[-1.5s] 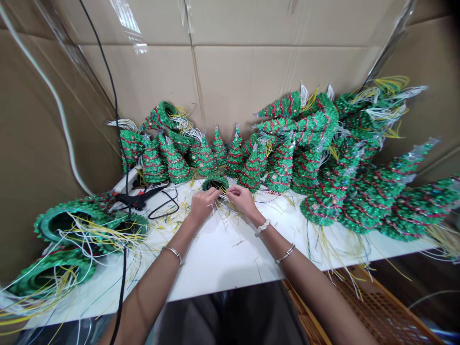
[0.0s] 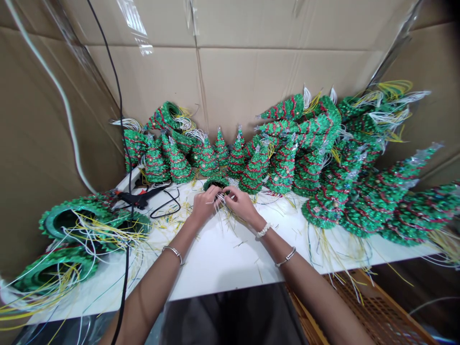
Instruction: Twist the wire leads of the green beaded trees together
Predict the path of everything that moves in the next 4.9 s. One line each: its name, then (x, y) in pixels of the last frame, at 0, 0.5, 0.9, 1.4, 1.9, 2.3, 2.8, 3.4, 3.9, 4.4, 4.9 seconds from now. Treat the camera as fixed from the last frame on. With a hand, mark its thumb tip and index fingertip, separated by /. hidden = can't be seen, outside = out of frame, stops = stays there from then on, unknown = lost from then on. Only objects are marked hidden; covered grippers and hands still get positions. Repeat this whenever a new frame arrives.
bundle of white wire leads: (219, 199) (219, 197) (217, 196) (216, 197) (215, 198) (214, 196) (201, 188) (203, 195) (200, 188) (206, 193) (202, 185)
left hand: (223, 196)/(222, 193) (217, 193)/(220, 191) (213, 188)/(216, 188) (215, 188)/(216, 188) (214, 188)/(216, 187) (216, 188)/(215, 188) (207, 181)/(211, 182) (210, 188)/(213, 187) (208, 185)/(210, 186) (214, 191)/(219, 192) (213, 185)/(213, 189)
right hand: (226, 198)/(221, 192) (229, 198)/(221, 194) (227, 201)/(221, 200) (228, 202)/(219, 197) (225, 204)/(215, 207) (224, 202)/(218, 205) (223, 207)/(216, 207) (221, 203)/(214, 200) (223, 197)/(215, 197) (212, 196)/(206, 185) (214, 190)/(210, 192)

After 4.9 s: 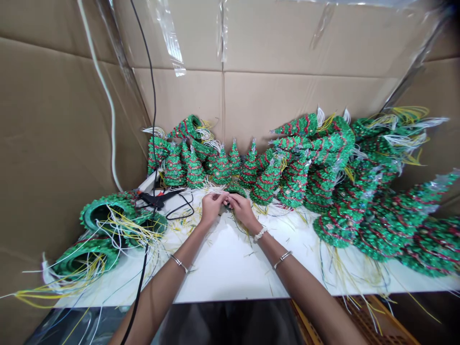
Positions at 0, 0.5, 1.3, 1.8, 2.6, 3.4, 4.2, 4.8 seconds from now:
bundle of white wire leads: (218, 192) (222, 184) (224, 181) (223, 182) (223, 185) stops

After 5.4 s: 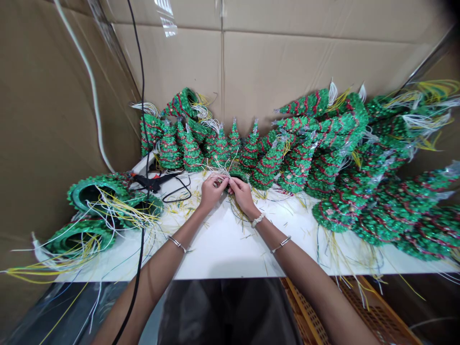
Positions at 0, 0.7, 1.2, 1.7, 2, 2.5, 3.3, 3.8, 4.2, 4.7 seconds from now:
left hand: (228, 179)/(228, 179) (228, 178)/(228, 180) (228, 178)/(227, 179) (227, 178)/(228, 179) (227, 178)/(227, 178) (228, 178)/(228, 179) (228, 178)/(229, 178) (226, 176)/(225, 179) (218, 171)/(218, 172) (223, 174)/(221, 174)

